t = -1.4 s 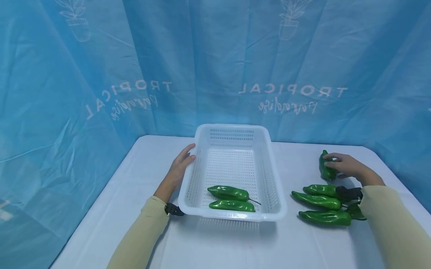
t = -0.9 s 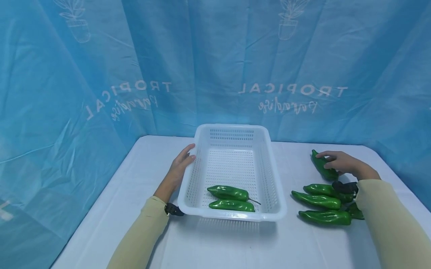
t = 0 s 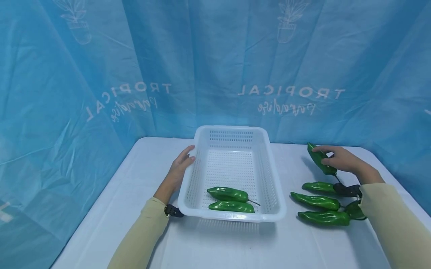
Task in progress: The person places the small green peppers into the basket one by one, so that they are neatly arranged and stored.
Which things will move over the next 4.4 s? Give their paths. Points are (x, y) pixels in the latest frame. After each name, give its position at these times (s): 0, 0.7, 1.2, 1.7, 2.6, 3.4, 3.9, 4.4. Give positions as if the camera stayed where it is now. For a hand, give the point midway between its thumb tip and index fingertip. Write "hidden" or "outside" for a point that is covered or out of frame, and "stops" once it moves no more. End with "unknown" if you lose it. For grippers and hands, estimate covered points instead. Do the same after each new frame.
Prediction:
green pepper: (322, 160) (300, 163) (295, 164) (279, 164) (234, 177) (227, 177) stops
right hand: (318, 157) (296, 164) (292, 165) (277, 167) (234, 183) (226, 181) stops

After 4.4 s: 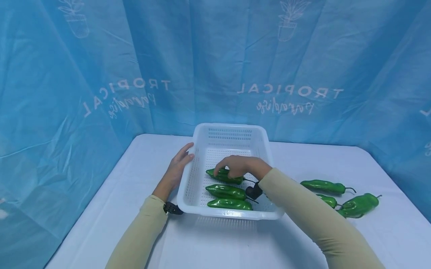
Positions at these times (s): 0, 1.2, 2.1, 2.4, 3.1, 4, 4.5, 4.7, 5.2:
right hand: (224, 176) (225, 184) (246, 163) (270, 160) (317, 188) (308, 197) (311, 203) stops

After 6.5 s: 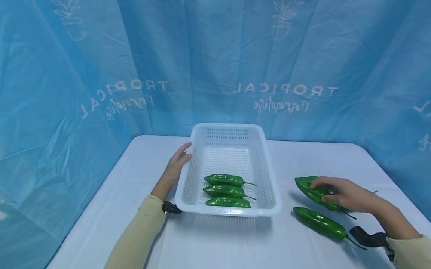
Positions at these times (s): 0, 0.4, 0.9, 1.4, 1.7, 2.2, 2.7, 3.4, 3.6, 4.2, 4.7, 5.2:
green pepper: (317, 194) (314, 185) (309, 172) (303, 163) (294, 158) (271, 158) (246, 162) (224, 162) (223, 164) (221, 167) stops
right hand: (316, 194) (314, 186) (312, 176) (304, 165) (293, 160) (270, 160) (247, 165) (224, 165) (222, 166) (221, 169) (222, 168) (224, 170)

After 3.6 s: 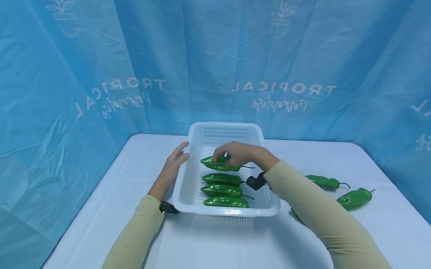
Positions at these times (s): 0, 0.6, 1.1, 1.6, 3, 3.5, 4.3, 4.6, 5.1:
right hand: (220, 166) (219, 168) (220, 168) (222, 170) (222, 169) (234, 164) (279, 171) (297, 185) (309, 208)

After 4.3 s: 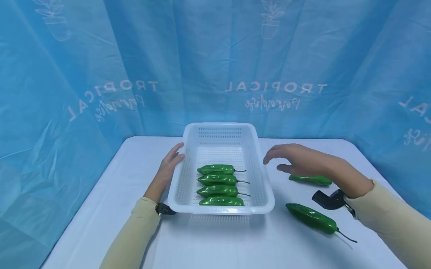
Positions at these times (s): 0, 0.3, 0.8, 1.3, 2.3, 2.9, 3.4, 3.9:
right hand: (272, 169) (290, 182) (303, 204) (303, 214) (302, 216) (305, 218) (307, 215) (307, 211)

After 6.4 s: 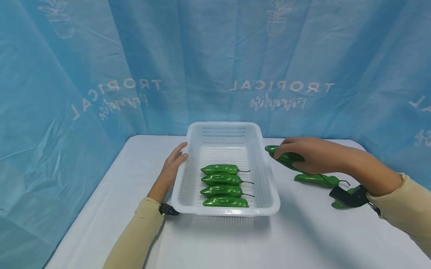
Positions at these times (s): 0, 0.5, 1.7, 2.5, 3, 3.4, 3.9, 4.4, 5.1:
green pepper: (290, 159) (269, 158) (222, 161) (225, 156) (222, 157) (221, 157) stops
right hand: (286, 163) (265, 162) (216, 166) (220, 156) (219, 154) (218, 155) stops

